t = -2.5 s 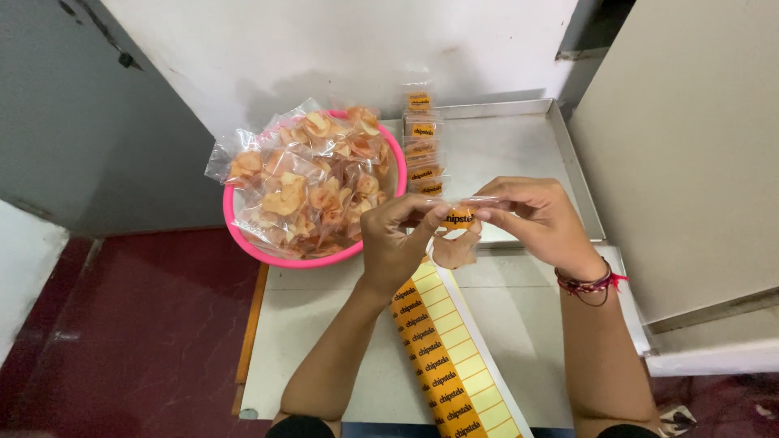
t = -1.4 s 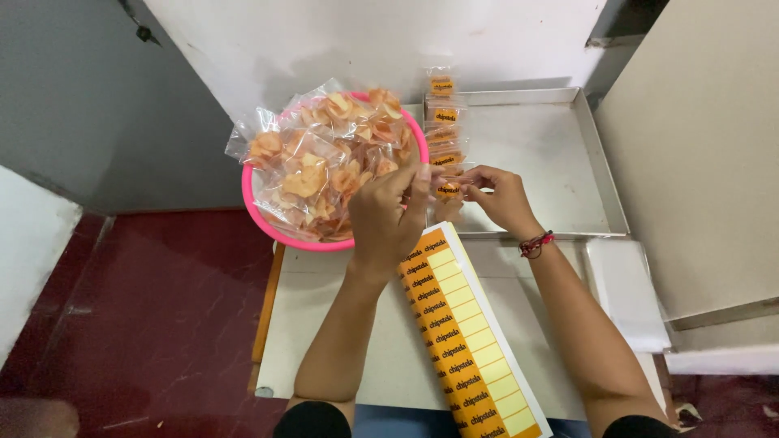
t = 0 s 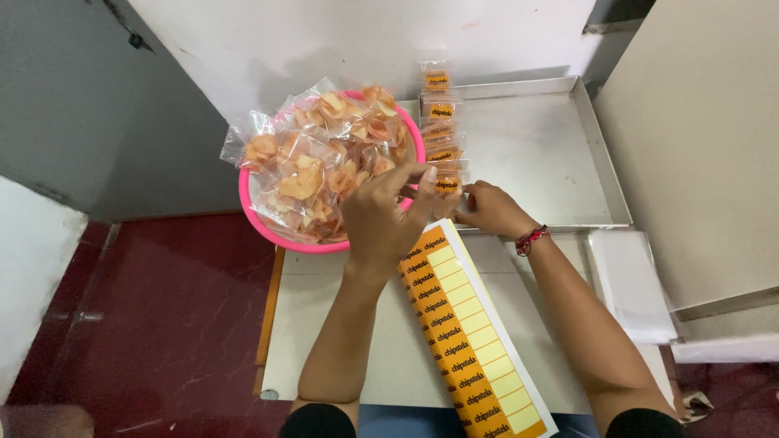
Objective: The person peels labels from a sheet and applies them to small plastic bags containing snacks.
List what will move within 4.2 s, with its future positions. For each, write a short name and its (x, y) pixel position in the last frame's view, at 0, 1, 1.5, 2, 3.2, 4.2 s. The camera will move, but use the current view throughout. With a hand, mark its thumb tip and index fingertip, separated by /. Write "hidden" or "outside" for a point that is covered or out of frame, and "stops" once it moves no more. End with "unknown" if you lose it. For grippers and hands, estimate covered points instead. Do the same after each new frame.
folded sheet of orange labels: (471, 335) (471, 335) (471, 335) (471, 335) (480, 311) (473, 226)
left hand: (434, 174)/(428, 175) (441, 176)/(434, 175) (440, 175)/(430, 175) (406, 167)/(423, 176) (437, 188)/(427, 154) (468, 204)/(412, 138)
right hand: (452, 219)/(462, 198) (452, 225)/(462, 182) (479, 198)/(479, 167) (484, 165)/(492, 142) (474, 252)/(476, 198) (540, 175)/(557, 163)

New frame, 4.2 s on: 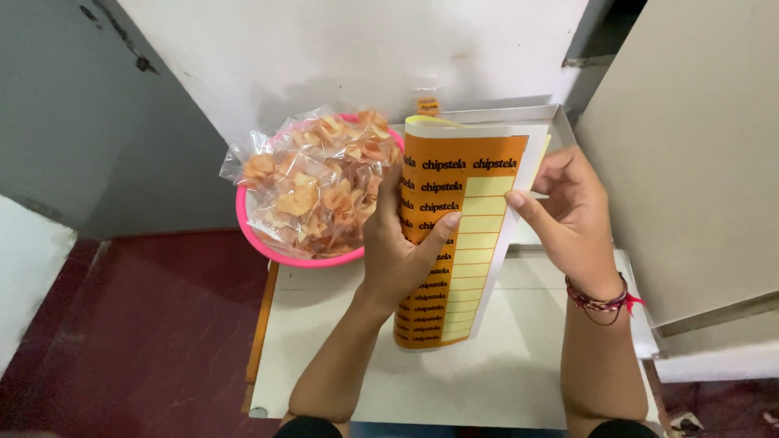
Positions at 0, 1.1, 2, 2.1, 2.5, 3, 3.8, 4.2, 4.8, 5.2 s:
folded sheet of orange labels: (460, 237) (456, 258) (451, 283) (451, 283) (442, 287) (437, 280) (436, 279) (428, 276) (438, 209) (441, 204)
left hand: (455, 218)/(404, 156) (491, 235)/(465, 175) (481, 236)/(489, 221) (480, 235)/(489, 222) (468, 225)/(472, 211) (464, 219)/(466, 198) (460, 217)/(462, 202) (451, 217)/(452, 203) (451, 213)/(438, 155) (446, 213)/(437, 155)
right hand: (522, 193)/(538, 182) (489, 220)/(485, 223) (492, 230)/(489, 247) (494, 231)/(486, 246) (480, 222)/(471, 235) (474, 217)/(462, 227) (471, 221)/(460, 231) (469, 220)/(465, 231) (465, 210)/(452, 205) (461, 214)/(448, 213)

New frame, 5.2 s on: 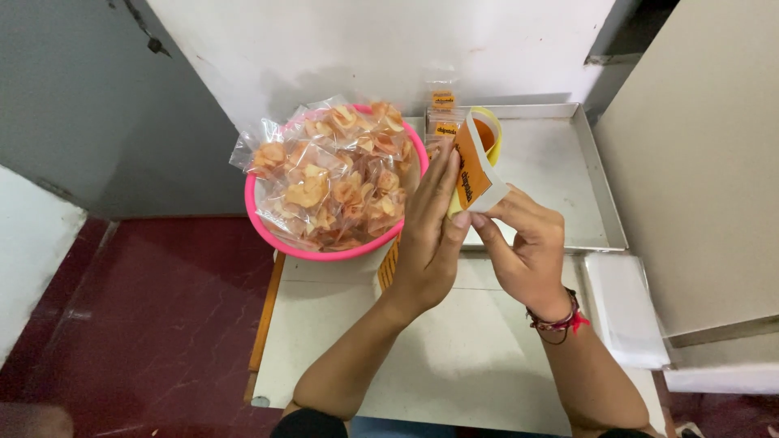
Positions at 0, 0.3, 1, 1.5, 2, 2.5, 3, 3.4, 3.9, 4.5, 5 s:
folded sheet of orange labels: (460, 204) (460, 205) (460, 205) (447, 208) (436, 227) (438, 233) (437, 230) (452, 233) (462, 308) (454, 371) (454, 371)
orange chipstela label: hidden hidden hidden hidden hidden (425, 198) (407, 192) (417, 200) (441, 219) (454, 223) (468, 221)
left hand: (463, 213)/(457, 152) (464, 214)/(458, 153) (461, 214)/(461, 153) (451, 210)/(446, 147) (440, 204)/(427, 157) (424, 200)/(425, 204) (395, 196)/(396, 196) (408, 215)/(402, 216) (451, 246)/(444, 242) (461, 243)/(472, 247) (471, 239)/(479, 241)
right hand: (478, 214)/(465, 212) (475, 215)/(462, 212) (478, 218)/(465, 218) (469, 220)/(456, 220) (467, 226)/(454, 228) (466, 222)/(456, 225) (489, 204)/(481, 211) (508, 188)/(495, 193) (485, 213)/(476, 226) (489, 217)/(475, 225) (485, 217)/(481, 222)

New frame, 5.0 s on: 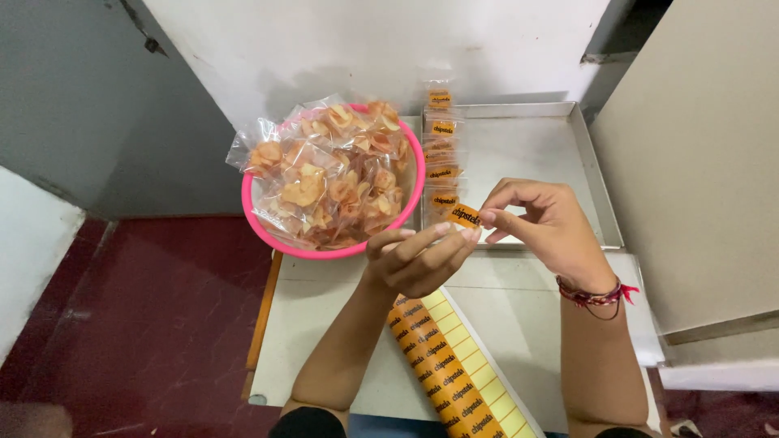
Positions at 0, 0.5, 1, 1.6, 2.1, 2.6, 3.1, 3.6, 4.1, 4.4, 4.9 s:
orange chipstela label: (465, 217) (537, 163) (523, 168) (527, 161) (580, 131) (550, 131) (502, 152) (509, 142) (514, 134) (517, 179) (500, 203)
small clear bag of chips: (304, 184) (301, 177) (299, 173) (303, 151) (495, 217) (535, 224) (477, 226) (477, 234) (482, 230) (482, 223) (492, 229)
left hand: (467, 235)/(475, 237) (353, 161)/(327, 200) (318, 179)/(286, 160) (323, 160)/(294, 140) (481, 220)/(491, 191) (490, 223)/(505, 185) (482, 208)/(478, 199) (485, 208)/(482, 203) (494, 217)/(494, 209) (493, 216)/(492, 213) (498, 224)/(485, 199)
right hand: (481, 213)/(477, 218) (553, 162)/(553, 171) (545, 167)/(543, 177) (549, 168)/(547, 170) (552, 193)/(595, 144) (542, 181)/(564, 143) (494, 195)/(519, 156) (499, 199)/(523, 150) (503, 191)/(527, 146) (534, 169)/(530, 176) (510, 192)/(515, 204)

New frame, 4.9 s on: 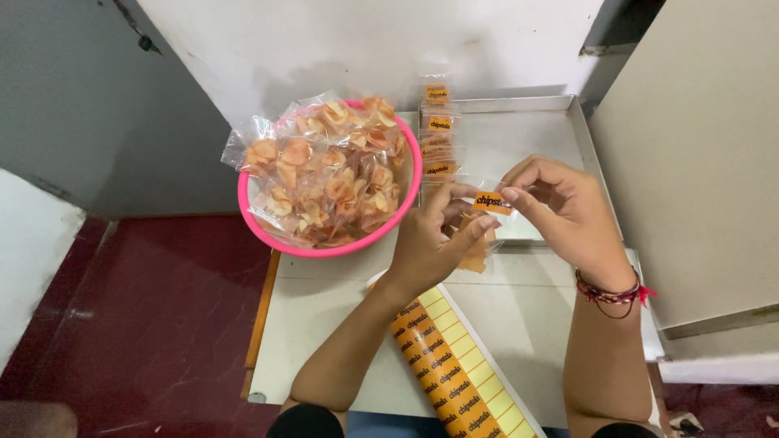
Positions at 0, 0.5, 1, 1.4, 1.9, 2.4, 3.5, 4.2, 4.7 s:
left hand: (490, 223)/(478, 198) (491, 221)/(477, 201) (488, 216)/(476, 198) (478, 211)/(481, 202) (474, 210)/(479, 203) (471, 209)/(477, 205) (471, 209)/(476, 211) (474, 213)/(473, 208) (465, 210)/(468, 207)
right hand: (502, 191)/(507, 203) (504, 190)/(507, 203) (503, 190)/(507, 205) (501, 191)/(505, 205) (497, 191)/(504, 206) (496, 192)/(502, 204) (495, 197)/(503, 209) (489, 203)/(500, 206) (484, 199)/(495, 196)

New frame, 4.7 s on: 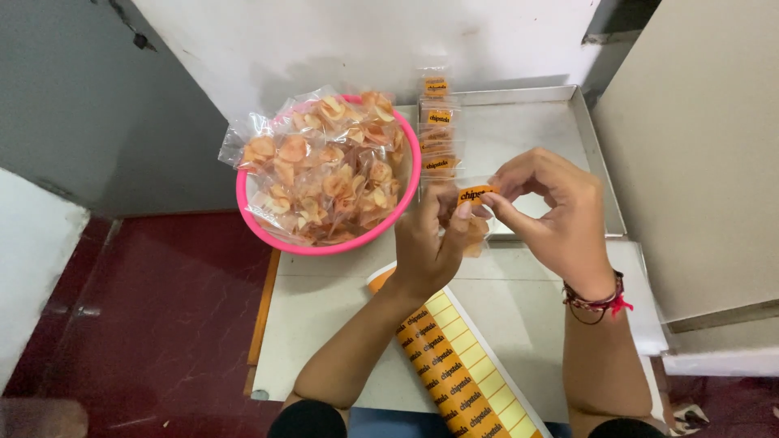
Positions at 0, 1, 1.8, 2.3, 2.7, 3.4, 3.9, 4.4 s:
orange chipstela label: (477, 195) (469, 191) (459, 199) (460, 201) (463, 191) (466, 192) (473, 201) (478, 202)
small clear bag of chips: (475, 224) (470, 216) (459, 223) (460, 235) (459, 218) (458, 218) (465, 225) (473, 223)
left hand: (463, 205)/(466, 203) (462, 197)/(455, 194) (454, 189)/(455, 194) (446, 190)/(449, 198) (467, 200)/(455, 191) (464, 199)/(455, 203) (462, 205)/(455, 212) (462, 207)/(463, 213)
right hand: (482, 194)/(493, 191) (474, 187)/(476, 190) (464, 192)/(470, 204) (476, 189)/(470, 205) (478, 183)/(474, 190) (467, 198)/(480, 208) (476, 211)/(499, 221) (484, 206)/(499, 221)

